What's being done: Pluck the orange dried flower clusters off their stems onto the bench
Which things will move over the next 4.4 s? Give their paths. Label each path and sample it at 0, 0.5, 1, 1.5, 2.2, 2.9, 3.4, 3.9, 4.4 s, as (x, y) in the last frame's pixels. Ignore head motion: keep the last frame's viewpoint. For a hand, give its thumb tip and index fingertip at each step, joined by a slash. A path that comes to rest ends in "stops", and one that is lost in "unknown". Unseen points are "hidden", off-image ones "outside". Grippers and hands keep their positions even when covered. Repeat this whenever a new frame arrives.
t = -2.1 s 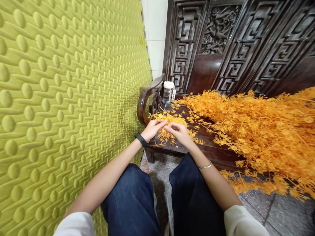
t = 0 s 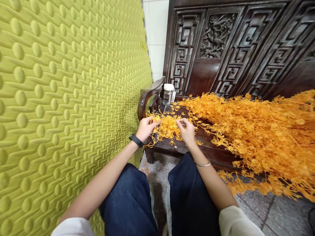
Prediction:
orange dried flower stem: (155, 127) (155, 129) (156, 129) (156, 129) (157, 130) (161, 126) (161, 127) (162, 132) (156, 134)
left hand: (163, 121)/(159, 124) (162, 130)/(158, 130) (162, 131)/(159, 131) (162, 132)/(160, 132) (169, 130)/(163, 134) (171, 131)/(168, 128) (172, 131)/(163, 127) (174, 134)/(165, 130) (166, 133)/(162, 135)
right hand: (177, 121)/(178, 123) (180, 118)/(181, 119) (180, 120)/(184, 122) (174, 122)/(177, 113) (175, 123)/(177, 124) (173, 125)/(172, 124) (169, 128)/(171, 128) (193, 116)/(194, 117) (179, 121)/(177, 118)

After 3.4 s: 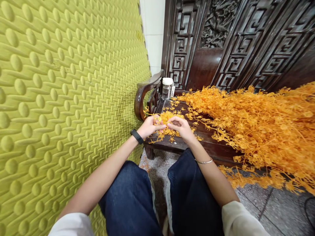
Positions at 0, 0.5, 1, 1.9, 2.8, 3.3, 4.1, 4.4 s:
orange dried flower stem: (158, 123) (160, 129) (154, 131) (156, 130) (167, 119) (167, 122) (147, 124) (148, 124)
left hand: (170, 128)/(161, 124) (172, 131)/(163, 127) (165, 130)/(161, 132) (170, 129)/(165, 136) (179, 122)/(177, 128) (183, 123)/(180, 129) (159, 119)/(161, 121) (161, 122)/(160, 118)
right hand: (167, 125)/(169, 124) (192, 111)/(194, 113) (178, 117)/(176, 114) (169, 123)/(171, 122) (184, 111)/(185, 115) (193, 111)/(191, 114) (187, 119)/(188, 118) (167, 129)/(167, 127)

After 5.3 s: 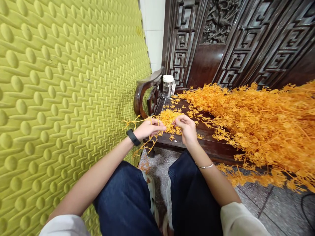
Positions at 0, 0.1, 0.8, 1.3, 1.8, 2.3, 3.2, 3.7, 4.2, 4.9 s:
orange dried flower stem: (147, 128) (147, 128) (143, 123) (146, 117) (145, 118) (144, 131) (115, 199) hidden hidden hidden
left hand: (169, 128)/(164, 131) (169, 128)/(164, 131) (144, 115)/(145, 119) (140, 103)/(146, 108) (139, 103)/(144, 109) (167, 138)/(169, 135) (131, 188)/(127, 203) unknown
right hand: (173, 119)/(175, 121) (178, 117)/(180, 119) (187, 119)/(189, 118) (182, 121)/(182, 118) (182, 121)/(184, 115) (183, 121)/(184, 116) (184, 122)/(185, 118) (186, 128)/(188, 122) (188, 125)/(189, 122) (194, 121)/(191, 118)

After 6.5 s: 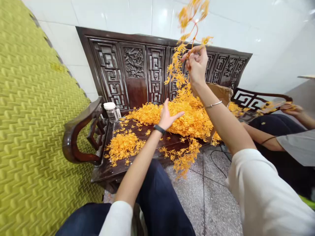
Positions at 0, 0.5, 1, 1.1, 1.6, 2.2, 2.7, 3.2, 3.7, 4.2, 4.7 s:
orange dried flower stem: (184, 43) (185, 48) (185, 53) (173, 56) (120, 93) (103, 156) (99, 181) (104, 174) (105, 180) (110, 172) (116, 170)
left hand: (183, 113)/(169, 98) (187, 137)/(180, 124) (177, 148)/(171, 131) (172, 148)/(166, 131) (135, 141)/(146, 145) (83, 197)/(89, 136) (98, 157)/(105, 159) (105, 152)/(105, 154) (111, 154)/(109, 156) (116, 147)/(109, 155) (121, 142)/(118, 149)

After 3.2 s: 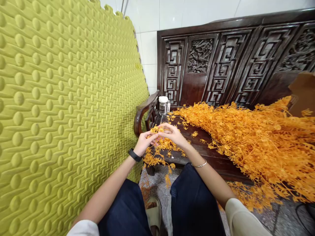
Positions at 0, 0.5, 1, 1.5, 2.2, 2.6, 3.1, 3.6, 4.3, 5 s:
orange dried flower stem: (155, 152) (154, 158) (157, 154) (161, 155) (165, 155) (154, 154) (160, 153) (164, 153) (167, 151) (168, 157)
left hand: (160, 135)/(158, 137) (162, 139)/(159, 140) (167, 135)/(159, 139) (171, 132)/(167, 137) (172, 133)/(169, 137) (162, 131)/(158, 135) (166, 133)/(163, 136) (171, 132)/(167, 135) (173, 132)/(168, 135) (177, 141)/(170, 143)
right hand: (159, 134)/(158, 129) (161, 137)/(162, 136) (166, 133)/(167, 133) (172, 129)/(171, 129) (180, 125)/(180, 126) (174, 129)/(176, 127) (166, 134)/(167, 133) (174, 130)/(173, 129) (174, 128)/(174, 126) (186, 124)/(187, 124)

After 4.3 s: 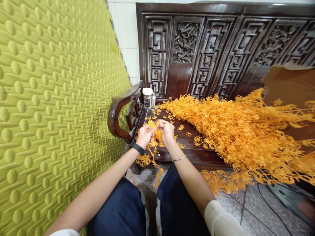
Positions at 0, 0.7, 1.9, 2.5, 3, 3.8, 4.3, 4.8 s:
orange dried flower stem: (152, 149) (152, 158) (144, 149) (142, 147) (141, 151) (142, 150) (133, 155) (134, 154)
left hand: (157, 128)/(152, 131) (162, 138)/(155, 141) (151, 133)/(153, 130) (147, 136)/(145, 133) (148, 139)/(144, 138) (143, 138)/(145, 140) (143, 133)/(140, 136) (142, 135)/(139, 133)
right hand: (159, 123)/(159, 121) (172, 118)/(173, 118) (153, 133)/(152, 131) (150, 134)/(149, 131) (149, 137)/(151, 139) (149, 135)/(154, 141) (172, 125)/(171, 127) (156, 165)/(152, 167)

